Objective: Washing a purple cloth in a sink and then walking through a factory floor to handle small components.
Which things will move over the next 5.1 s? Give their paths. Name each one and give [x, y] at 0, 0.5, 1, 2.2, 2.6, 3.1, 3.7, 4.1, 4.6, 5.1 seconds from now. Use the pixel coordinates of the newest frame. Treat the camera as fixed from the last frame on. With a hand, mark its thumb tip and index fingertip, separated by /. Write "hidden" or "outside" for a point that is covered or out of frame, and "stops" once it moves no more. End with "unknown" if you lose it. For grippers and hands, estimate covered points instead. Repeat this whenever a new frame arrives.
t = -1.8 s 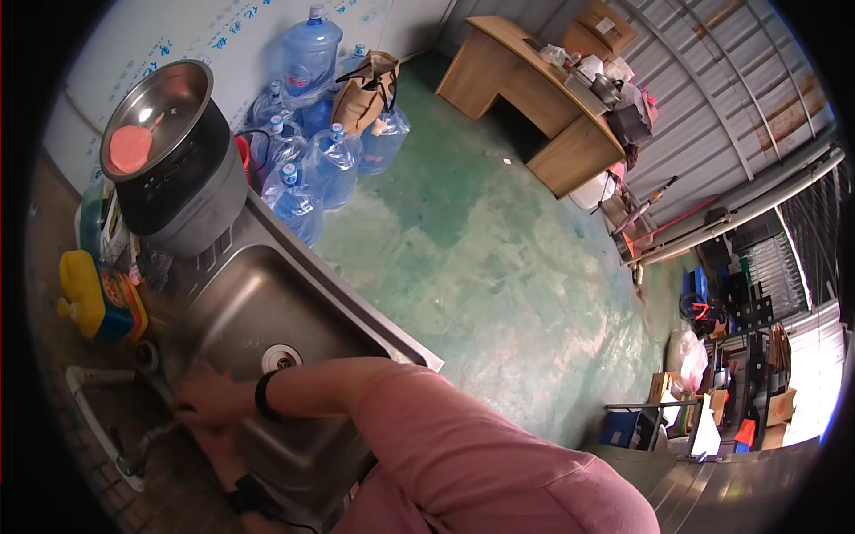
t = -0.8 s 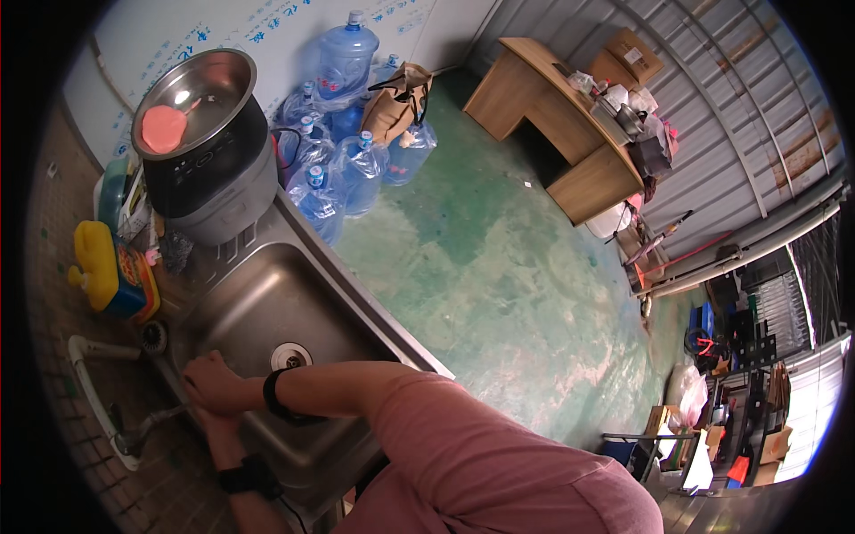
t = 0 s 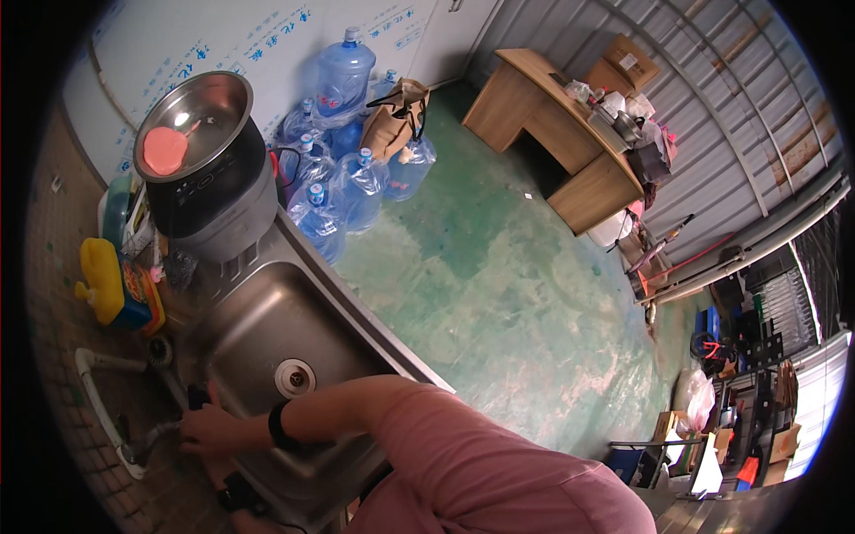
purple cloth: [198, 398] [203, 395] [198, 429] hidden [219, 386] [205, 398] [213, 411] [211, 418] [227, 397] [230, 399]
left hand: [191, 398]/[201, 385] [204, 406]/[214, 389] [191, 398]/[203, 378] [192, 384]/[208, 371] [198, 391]/[208, 383] [191, 394]/[199, 382] [197, 399]/[204, 382] [204, 397]/[216, 382] stops
right hand: [186, 435]/[190, 430] [200, 422]/[206, 413] [201, 437]/[188, 416] [196, 391]/[203, 390] [189, 367]/[188, 364] [189, 383]/[187, 363] [214, 414]/[194, 401] [223, 423]/[208, 412] [198, 377]/[210, 384] [162, 352]/[155, 344]

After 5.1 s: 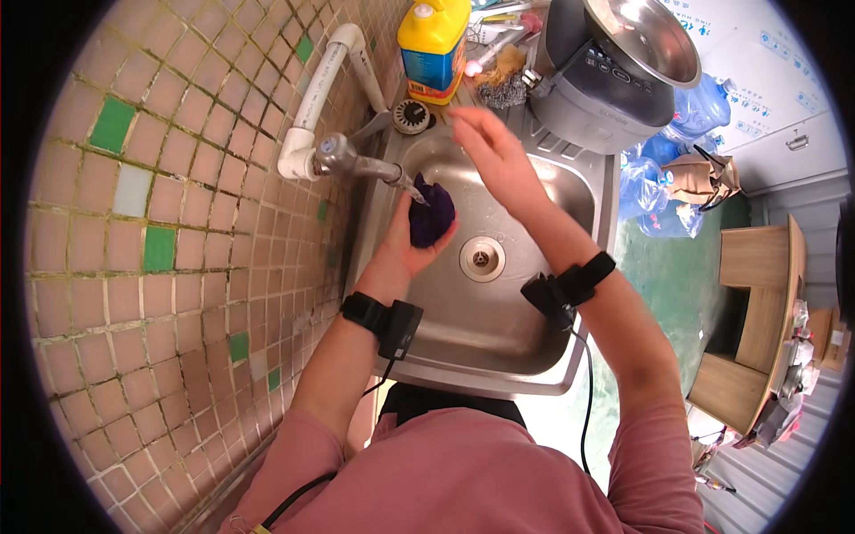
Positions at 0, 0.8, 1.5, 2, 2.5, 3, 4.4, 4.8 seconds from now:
purple cloth: [430, 215] [469, 254] [517, 290] [513, 289] [500, 264] [447, 229] [432, 45] [435, 46]
metal faucet lever: [371, 128] [371, 128] [371, 128] [371, 128] [371, 128] [369, 150] stops
left hand: [411, 186]/[437, 192] [448, 207]/[484, 228] [544, 311]/[536, 303] [530, 307]/[521, 289] [520, 285]/[504, 271] [424, 209]/[438, 209] [419, 47]/[436, 39] [420, 46]/[433, 41]
right hand: [459, 126]/[448, 112] [480, 225]/[477, 187] [511, 268]/[487, 260] [507, 239]/[498, 257] [508, 214]/[498, 234] [394, 167]/[376, 122] [462, 15]/[419, 4] [462, 16]/[423, 8]

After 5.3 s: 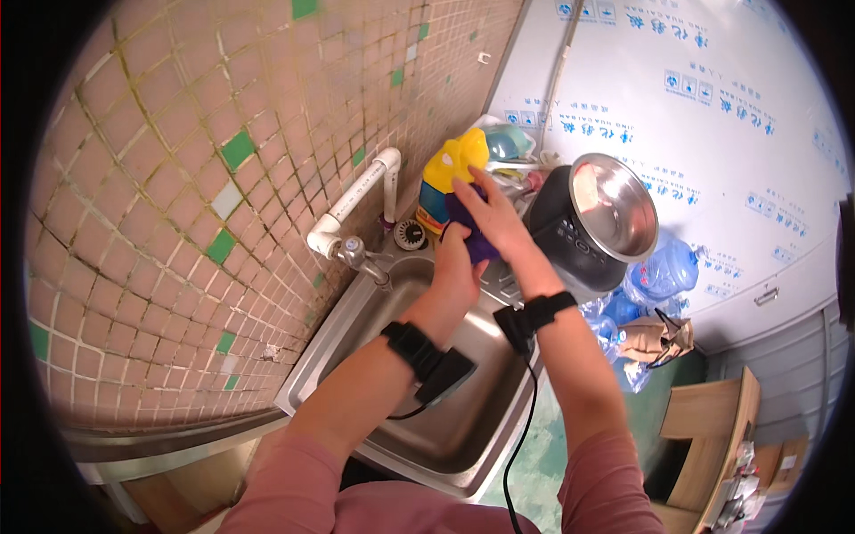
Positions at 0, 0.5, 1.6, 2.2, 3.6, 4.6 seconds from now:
purple cloth: [472, 227] [436, 367] hidden [398, 363] [370, 318] [393, 313]
left hand: [459, 228]/[466, 223] [431, 348]/[448, 351] [428, 343]/[446, 346] [394, 328]/[405, 337] [381, 291]/[404, 301] [392, 291]/[413, 296]
right hand: [458, 189]/[464, 177] [439, 338]/[443, 345] [425, 355]/[434, 337] [380, 277]/[387, 250] [366, 304]/[375, 291] [383, 323]/[388, 299]

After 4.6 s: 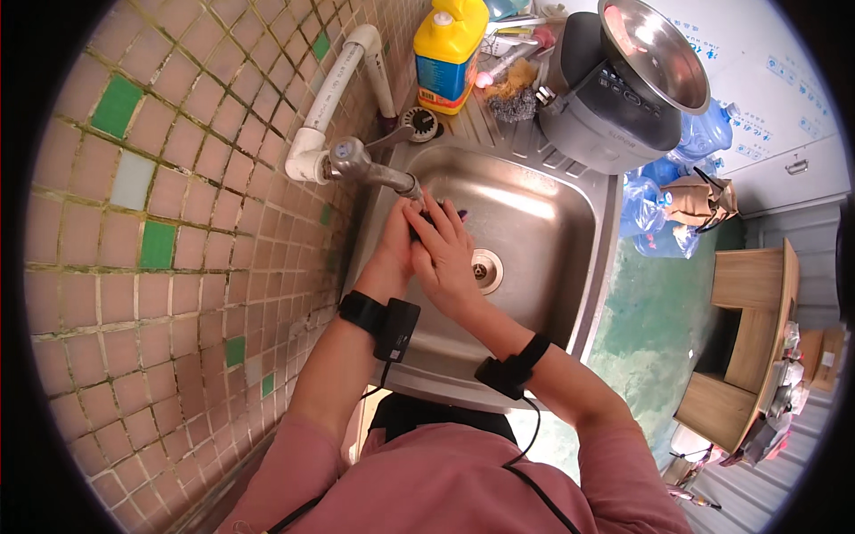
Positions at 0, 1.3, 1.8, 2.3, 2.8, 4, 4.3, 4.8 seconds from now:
purple cloth: [426, 222] [435, 224] [411, 227] [434, 247] [447, 255] [434, 220] [433, 225] [440, 233]
left hand: [417, 195]/[444, 194] [475, 254]/[481, 222] [390, 196]/[425, 197] [417, 205]/[442, 208] [439, 215]/[468, 224] [410, 201]/[414, 202] [400, 209]/[417, 196] [404, 216]/[425, 218]
right hand: [418, 238]/[415, 207] [416, 236]/[426, 230] [402, 225]/[401, 205] [429, 270]/[424, 227] [433, 260]/[438, 239] [437, 188]/[436, 182] [399, 223]/[406, 222] [384, 241]/[401, 248]

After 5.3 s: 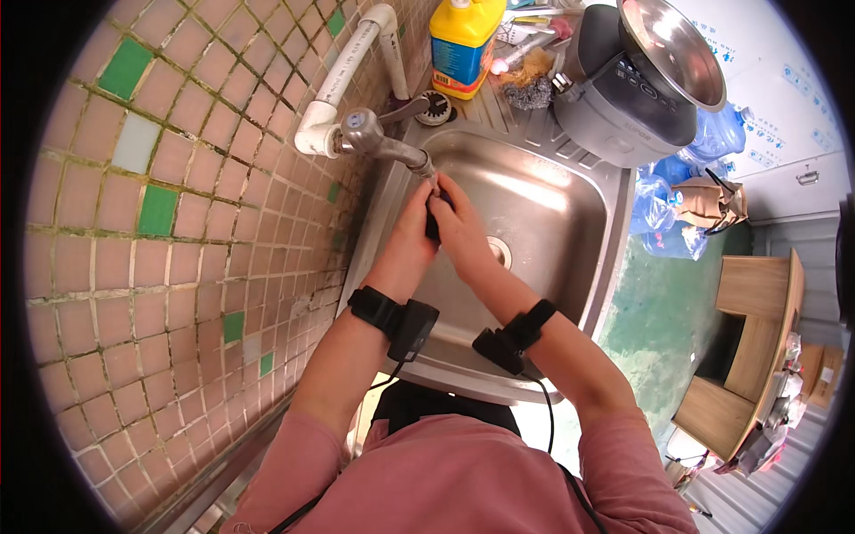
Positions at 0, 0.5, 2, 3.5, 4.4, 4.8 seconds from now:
purple cloth: [433, 220] [429, 211] [451, 195] [456, 197] [430, 195] [437, 192]
left hand: [424, 175]/[441, 183] [418, 180]/[446, 176] [476, 219]/[465, 208] [444, 217]/[441, 179] [425, 196]/[445, 190] [429, 189]/[459, 186]
right hand: [433, 196]/[429, 187] [422, 202]/[415, 184] [439, 160]/[429, 171] [465, 139]/[455, 158] [410, 188]/[418, 185] [432, 186]/[429, 170]

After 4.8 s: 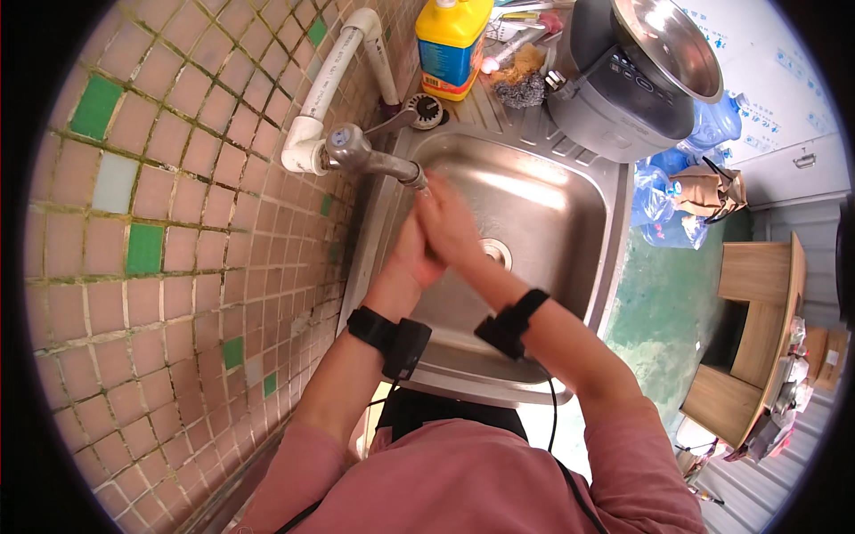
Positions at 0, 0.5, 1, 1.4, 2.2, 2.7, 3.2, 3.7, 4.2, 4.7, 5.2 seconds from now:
purple cloth: [430, 199] [438, 195] [448, 222] [468, 221] [422, 197] [444, 217] [447, 201] [429, 215] [417, 212] [444, 230] [454, 225]
left hand: [422, 196]/[452, 191] [441, 184]/[465, 185] [478, 236]/[465, 240] [489, 237]/[479, 244] [422, 201]/[440, 191] [430, 185]/[448, 186] [411, 191]/[445, 194] [415, 188]/[439, 183] [408, 174]/[441, 170] [462, 235]/[464, 233] [485, 235]/[473, 242]
right hand: [425, 194]/[421, 177] [433, 164]/[432, 158] [444, 198]/[429, 196] [453, 179]/[452, 202] [408, 194]/[413, 186] [444, 193]/[445, 181] [435, 203]/[450, 180] [421, 199]/[427, 184] [408, 203]/[413, 178] [426, 209]/[413, 206] [435, 181]/[422, 192]

